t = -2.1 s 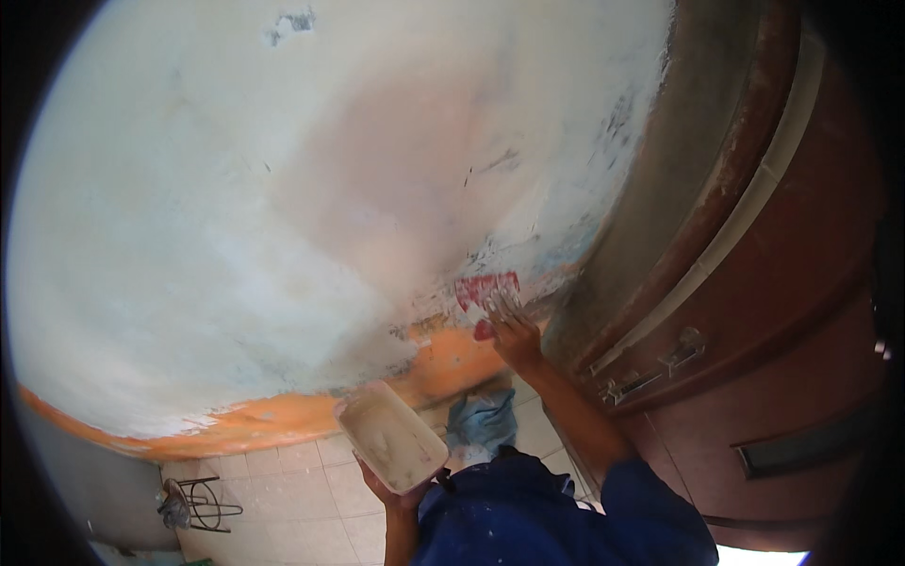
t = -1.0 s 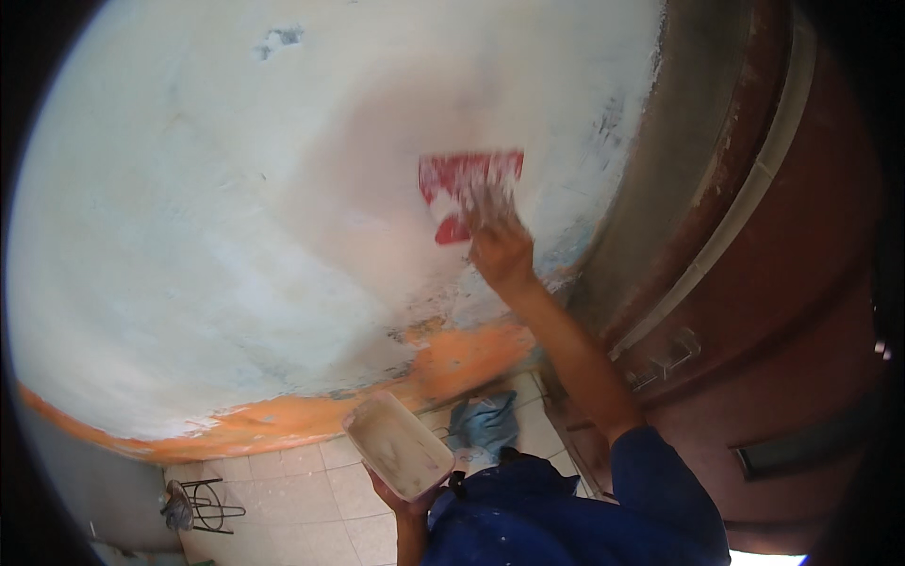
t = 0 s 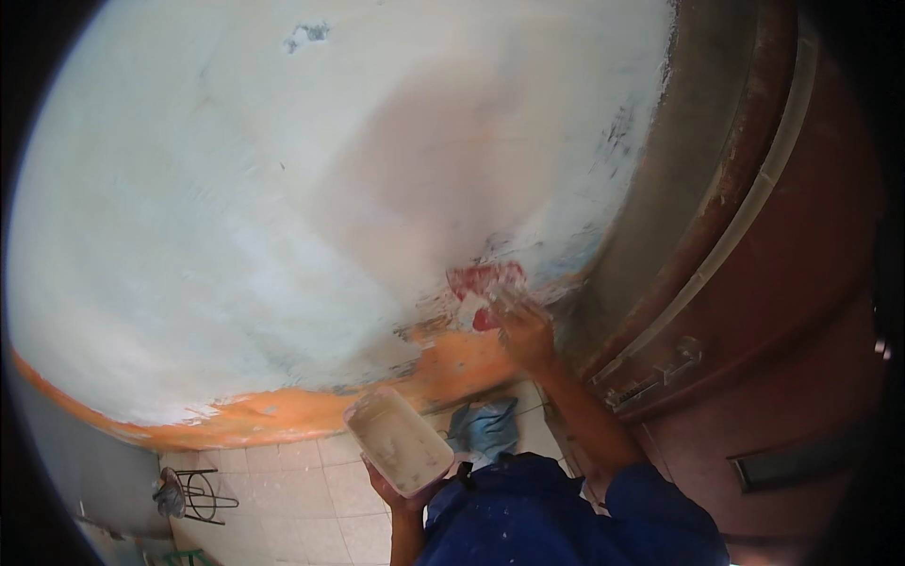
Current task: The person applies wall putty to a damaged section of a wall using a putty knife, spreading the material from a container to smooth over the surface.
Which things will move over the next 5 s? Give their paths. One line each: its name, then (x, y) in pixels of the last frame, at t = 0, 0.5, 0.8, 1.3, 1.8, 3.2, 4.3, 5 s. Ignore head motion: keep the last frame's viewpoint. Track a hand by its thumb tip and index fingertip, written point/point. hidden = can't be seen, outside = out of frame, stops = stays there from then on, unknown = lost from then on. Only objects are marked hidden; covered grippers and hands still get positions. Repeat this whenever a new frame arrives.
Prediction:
red putty knife: (486, 287) (492, 301) (525, 217) (513, 306) (513, 270) (493, 308) (501, 313) (515, 352)
pink plastic putty container: (399, 441) (417, 440) (418, 448) (412, 447) (417, 448) (413, 449) (410, 448) (405, 450)
left hand: (398, 461)/(392, 433) (396, 460)/(416, 432) (434, 468)/(408, 438) (406, 465)/(399, 438) (420, 466)/(407, 437) (390, 464)/(403, 440) (398, 470)/(404, 438) (392, 466)/(397, 441)
right hand: (504, 316)/(490, 297) (509, 329)/(495, 312) (536, 261)/(521, 234) (524, 335)/(515, 320) (518, 306)/(511, 282) (501, 334)/(487, 316) (513, 342)/(502, 326) (512, 372)/(512, 358)

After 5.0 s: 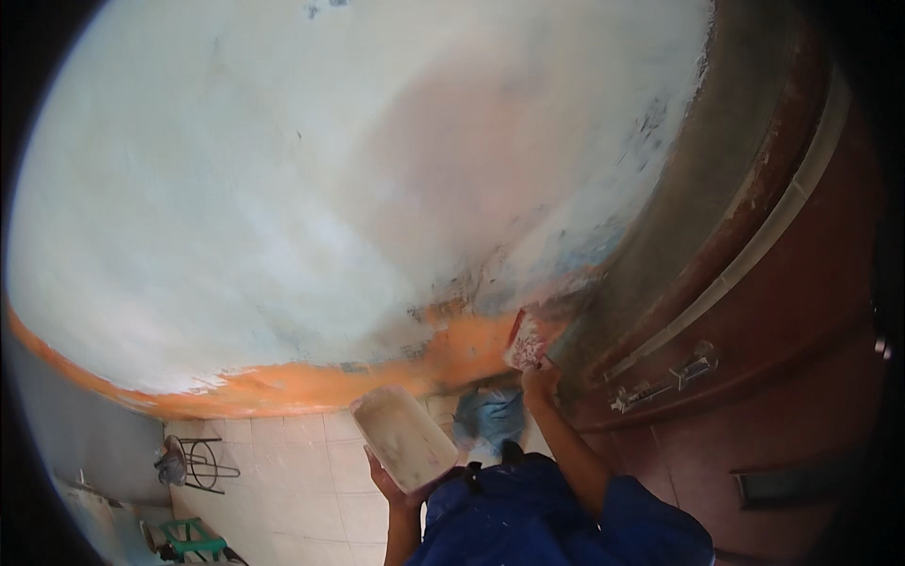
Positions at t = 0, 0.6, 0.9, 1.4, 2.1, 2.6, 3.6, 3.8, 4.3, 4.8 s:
red putty knife: (526, 342) (523, 274) (545, 267) (521, 260) (503, 313) (576, 158) (564, 266) (577, 283) (534, 255) (570, 77)
left hand: (387, 456)/(397, 428) (379, 460)/(392, 431) (386, 450)/(393, 425) (383, 463)/(390, 434) (405, 452)/(402, 425) (408, 452)/(402, 425) (399, 450)/(412, 425) (397, 459)/(410, 427) (386, 445)/(416, 422) (379, 445)/(409, 422)
right hand: (522, 363)/(524, 348) (517, 268)/(524, 268) (536, 288)/(548, 264) (512, 257)/(512, 254) (514, 335)/(508, 318) (582, 216)/(576, 186) (571, 294)/(573, 279) (584, 308)/(585, 295) (547, 289)/(543, 275) (588, 151)/(578, 124)

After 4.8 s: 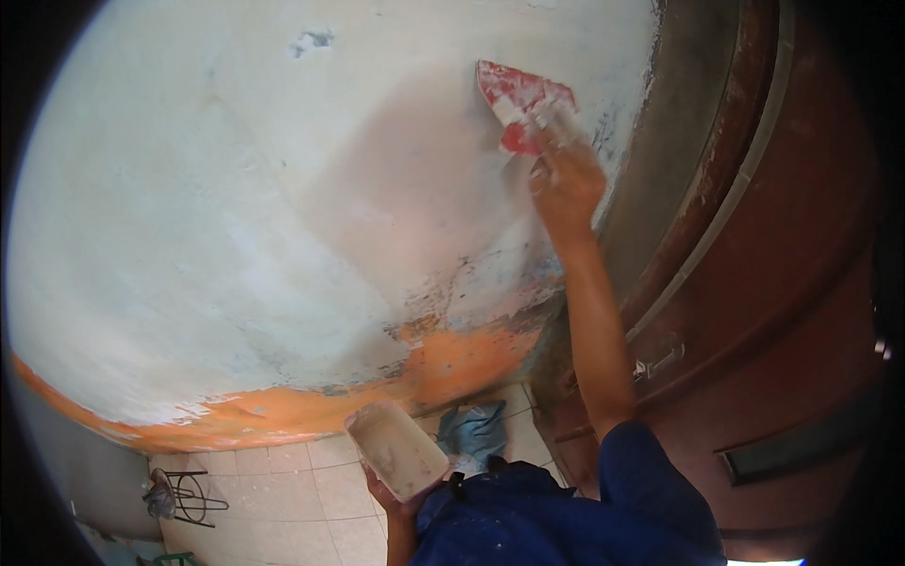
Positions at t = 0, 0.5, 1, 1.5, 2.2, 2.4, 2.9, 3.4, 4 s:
red putty knife: (525, 102) (522, 232) (501, 332) (622, 121) (579, 279) (612, 235) (628, 165) (624, 186) (607, 194)
pink plastic putty container: (396, 451) (391, 456) (399, 452) (400, 442) (408, 434) (410, 441) (402, 444) (417, 423) (409, 422)
left hand: (366, 460)/(393, 436) (377, 470)/(390, 443) (387, 467)/(396, 442) (404, 460)/(393, 433) (411, 452)/(404, 427) (399, 457)/(410, 433) (413, 459)/(397, 433) (407, 436)/(410, 415) (397, 431)/(400, 413)
right hand: (543, 168)/(533, 144) (543, 275)/(537, 258) (515, 337)/(511, 328) (622, 163)/(631, 131) (580, 286)/(584, 280) (604, 260)/(607, 258) (611, 185)/(618, 175) (605, 204)/(610, 183) (592, 207)/(595, 196)

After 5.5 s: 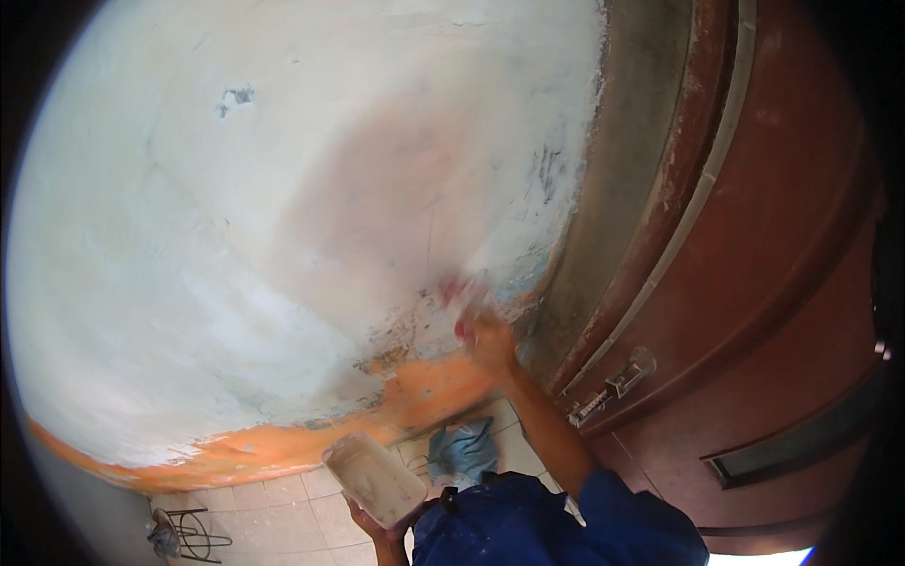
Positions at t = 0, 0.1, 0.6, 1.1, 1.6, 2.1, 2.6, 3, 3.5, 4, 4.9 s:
red putty knife: (465, 299) (458, 336) (464, 282) (475, 160) (434, 259) (430, 377) (461, 247) (468, 299) (431, 392) (455, 409) (438, 447)
pink plastic putty container: (375, 480) (375, 480) (373, 485) (381, 480) (367, 493) (366, 486) (372, 481) (368, 486) (371, 480) (402, 456) (428, 460)
left hand: (351, 491)/(364, 471) (357, 491)/(365, 471) (380, 500)/(367, 474) (383, 498)/(374, 470) (356, 511)/(359, 481) (352, 508)/(358, 477) (355, 504)/(361, 471) (358, 507)/(357, 476) (365, 497)/(360, 470) (362, 469)/(380, 448) (388, 475)/(407, 445)
right hand: (473, 323)/(467, 302) (472, 346)/(464, 332) (470, 316)/(458, 302) (477, 226)/(468, 190) (445, 301)/(434, 284) (435, 384)/(421, 371) (463, 287)/(454, 270) (477, 336)/(467, 324) (439, 404)/(428, 392) (472, 414)/(465, 397) (448, 445)/(448, 433)

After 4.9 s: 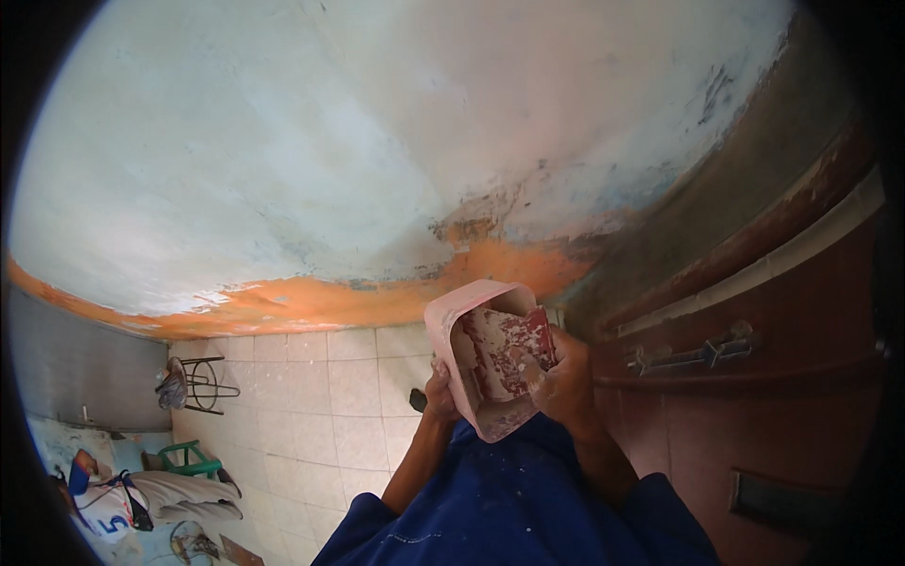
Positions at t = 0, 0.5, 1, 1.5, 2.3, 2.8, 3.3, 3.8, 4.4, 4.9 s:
red putty knife: (509, 351) (512, 350) (485, 361) (504, 358) (607, 273) (559, 257) (495, 266) (500, 246) (502, 274) (496, 230)
pink plastic putty container: (485, 359) (482, 362) (480, 358) (482, 353) (455, 349) (433, 352) (392, 369) (347, 359) (342, 365) (324, 366)
left hand: (436, 365)/(466, 335) (436, 377)/(466, 343) (438, 366)/(464, 333) (436, 361)/(469, 329) (408, 357)/(431, 336) (414, 369)/(413, 340) (357, 387)/(373, 356) (321, 371)/(337, 349) (315, 379)/(333, 356) (302, 379)/(321, 358)
right hand: (522, 351)/(525, 336) (523, 354)/(527, 340) (496, 369)/(505, 348) (505, 361)/(507, 349) (618, 302)/(620, 275) (559, 264)/(562, 249) (507, 266)/(502, 257) (517, 238)/(504, 235) (511, 271)/(514, 258) (499, 220)/(499, 217)

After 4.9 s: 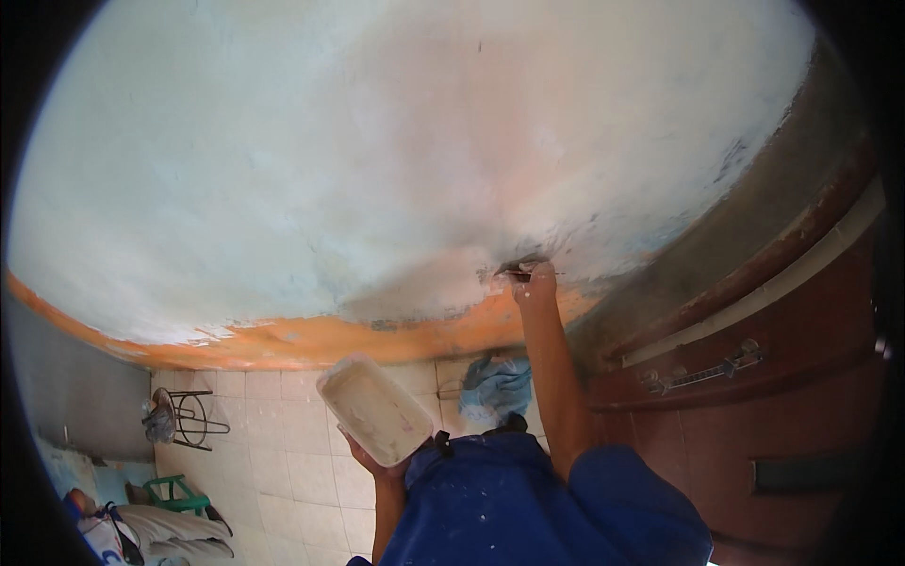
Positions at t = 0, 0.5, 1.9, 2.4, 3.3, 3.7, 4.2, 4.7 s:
red putty knife: (529, 273) (541, 283) (541, 257) (534, 282) (514, 265) (526, 295) (503, 265) (512, 288)
pink plastic putty container: (373, 410) (380, 418) (372, 418) (372, 423) (357, 426) (353, 422) (351, 428) (363, 417)
left hand: (356, 426)/(363, 402) (354, 432)/(363, 407) (356, 436)/(356, 411) (393, 438)/(348, 414) (349, 446)/(346, 420) (354, 440)/(334, 415) (341, 445)/(343, 416) (395, 435)/(340, 414)
right hand: (532, 264)/(531, 261) (549, 288)/(557, 276) (552, 262)/(554, 256) (544, 281)/(539, 279) (517, 257)/(523, 263) (533, 303)/(537, 292) (502, 265)/(505, 258) (511, 287)/(511, 290)

